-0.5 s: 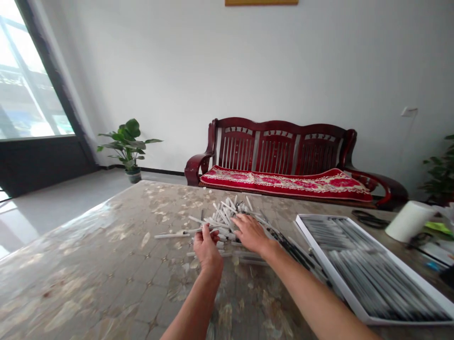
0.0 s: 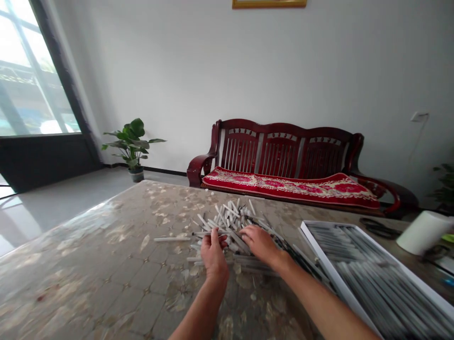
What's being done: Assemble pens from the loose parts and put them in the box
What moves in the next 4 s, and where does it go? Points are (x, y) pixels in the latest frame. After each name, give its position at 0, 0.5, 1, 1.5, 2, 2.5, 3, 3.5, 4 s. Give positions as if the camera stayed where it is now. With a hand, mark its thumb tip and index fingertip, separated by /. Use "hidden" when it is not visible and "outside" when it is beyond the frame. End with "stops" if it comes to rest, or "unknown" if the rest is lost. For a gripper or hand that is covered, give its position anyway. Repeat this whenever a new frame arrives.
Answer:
translucent grey pen: (211, 233) (215, 235) (229, 238) (231, 240) (235, 242) (248, 237) (297, 224) (382, 255) (401, 290)
clear pen cap: hidden (241, 223) (255, 239) (257, 242) (257, 245) (264, 237) (314, 216) hidden hidden
left hand: (216, 227)/(218, 230) (224, 229)/(224, 234) (239, 233)/(236, 237) (245, 236)/(241, 239) (248, 238)/(243, 241) (247, 237)/(245, 237) (273, 260)/(267, 257) (268, 260)/(264, 258) (265, 255)/(262, 254)
right hand: (244, 235)/(238, 234) (241, 226)/(239, 223) (259, 239)/(259, 237) (263, 240)/(262, 239) (260, 245)/(257, 243) (263, 241)/(260, 236) (309, 217)/(302, 216) (393, 256)/(396, 260) (394, 275)/(401, 284)

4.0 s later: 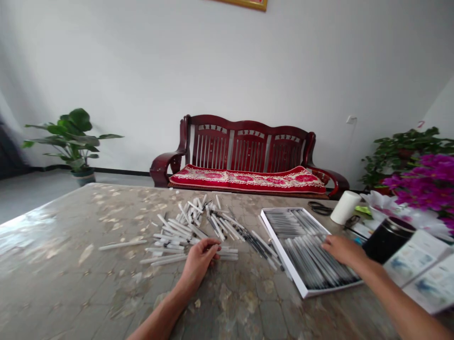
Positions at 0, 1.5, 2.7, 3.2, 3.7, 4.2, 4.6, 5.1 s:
translucent grey pen: hidden (216, 245) (215, 239) (201, 241) (199, 243) (198, 239) (199, 240) (206, 241)
thin black ink refill: hidden hidden hidden hidden (237, 237) (229, 256) (227, 250) (209, 241)
left hand: (220, 245)/(220, 245) (214, 237)/(217, 240) (219, 242)/(219, 239) (207, 234)/(207, 239) (207, 233)/(207, 241) (202, 235)/(202, 238) (209, 232)/(208, 238) (215, 238)/(214, 241)
right hand: (323, 243)/(326, 249) (222, 246)/(225, 258) (230, 239)/(229, 238) (235, 236)/(234, 236) (233, 239)/(231, 236) (244, 266)/(241, 269) (249, 260)/(243, 264) (223, 236)/(225, 242)

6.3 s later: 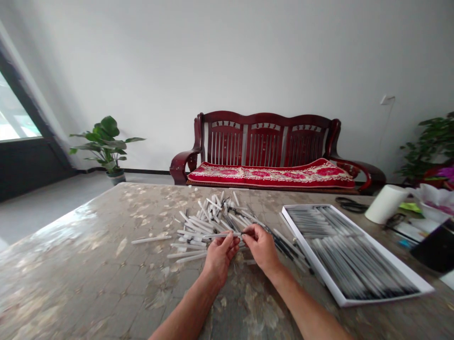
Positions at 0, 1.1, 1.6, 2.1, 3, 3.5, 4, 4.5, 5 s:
translucent grey pen: (222, 235) (223, 237) (226, 237) (223, 238) (239, 251) (221, 230) (222, 232) (223, 234) (231, 231)
clear pen cap: (250, 263) hidden hidden hidden hidden (251, 262) (247, 235) (243, 238) (247, 230)
left hand: (234, 232)/(231, 234) (238, 235)/(234, 235) (239, 235)/(235, 237) (238, 235)/(236, 238) (244, 241)/(251, 258) (224, 227)/(222, 228) (232, 232)/(228, 231) (234, 234)/(231, 234) (231, 232)/(227, 231)
right hand: (244, 235)/(242, 233) (244, 233)/(243, 241) (247, 230)/(248, 246) (243, 233)/(244, 244) (254, 227)/(259, 244) (253, 265)/(250, 260) (251, 237)/(247, 235) (249, 241)/(244, 240) (243, 239)/(243, 227)

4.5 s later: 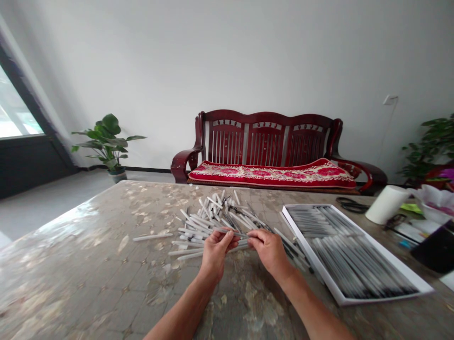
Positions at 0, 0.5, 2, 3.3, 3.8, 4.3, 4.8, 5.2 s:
translucent grey pen: (224, 232) (232, 229) (360, 248) hidden hidden hidden hidden hidden
translucent grey pen: hidden hidden hidden (229, 225) (215, 231) (211, 230) stops
thin black ink refill: hidden hidden hidden (273, 230) (231, 236) (237, 232) (237, 234) (234, 232)
left hand: (234, 232)/(231, 232) (231, 230)/(228, 229) (235, 233)/(232, 231) (231, 233)/(232, 233) (221, 226)/(221, 232) (213, 224)/(214, 229) (214, 226)/(216, 230) (216, 227)/(217, 230)
right hand: (249, 239)/(245, 238) (244, 237)/(244, 225) (346, 237)/(343, 236) (272, 228)/(268, 226) (236, 239)/(232, 237) (250, 236)/(246, 234) stops

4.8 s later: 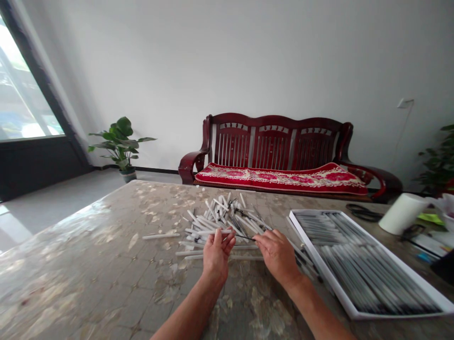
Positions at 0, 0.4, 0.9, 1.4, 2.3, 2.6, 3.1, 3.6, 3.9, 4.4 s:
translucent grey pen: (217, 232) (217, 232) (230, 236) (225, 230) (231, 234) (232, 234) (231, 234) (231, 236) (234, 237) (234, 237)
thin black ink refill: (243, 237) (240, 235) (234, 236) hidden hidden hidden hidden hidden hidden hidden
left hand: (220, 228)/(222, 232) (222, 230)/(223, 232) (239, 232)/(236, 235) (231, 228)/(230, 230) (241, 232)/(237, 233) (241, 233)/(237, 233) (240, 233)/(237, 234) (242, 234)/(238, 235) stops
right hand: (257, 242)/(252, 239) (259, 240)/(253, 239) (252, 235)/(246, 228) (256, 223)/(250, 221) (249, 235)/(248, 234) (249, 235)/(248, 234) (249, 235)/(248, 235) (249, 233)/(249, 235) (253, 231)/(252, 243) (252, 233)/(251, 244)

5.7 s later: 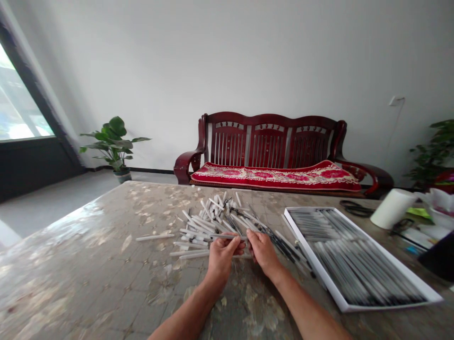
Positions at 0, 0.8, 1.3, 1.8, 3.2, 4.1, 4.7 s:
translucent grey pen: (230, 238) (236, 243) (187, 230) (183, 231) (209, 229) (259, 230) (332, 243)
clear pen cap: hidden hidden hidden (223, 215) (232, 229) (279, 229) hidden
left hand: (243, 237)/(238, 238) (235, 234)/(238, 241) (194, 223)/(196, 223) (187, 224)/(191, 224) (218, 225)/(218, 227) (246, 242)/(244, 235) (244, 245)/(242, 242)
right hand: (247, 228)/(249, 247) (255, 224)/(254, 233) (257, 230)/(251, 227) (225, 217)/(223, 215) (235, 232)/(230, 230) (275, 228)/(274, 227) (329, 242)/(324, 231)

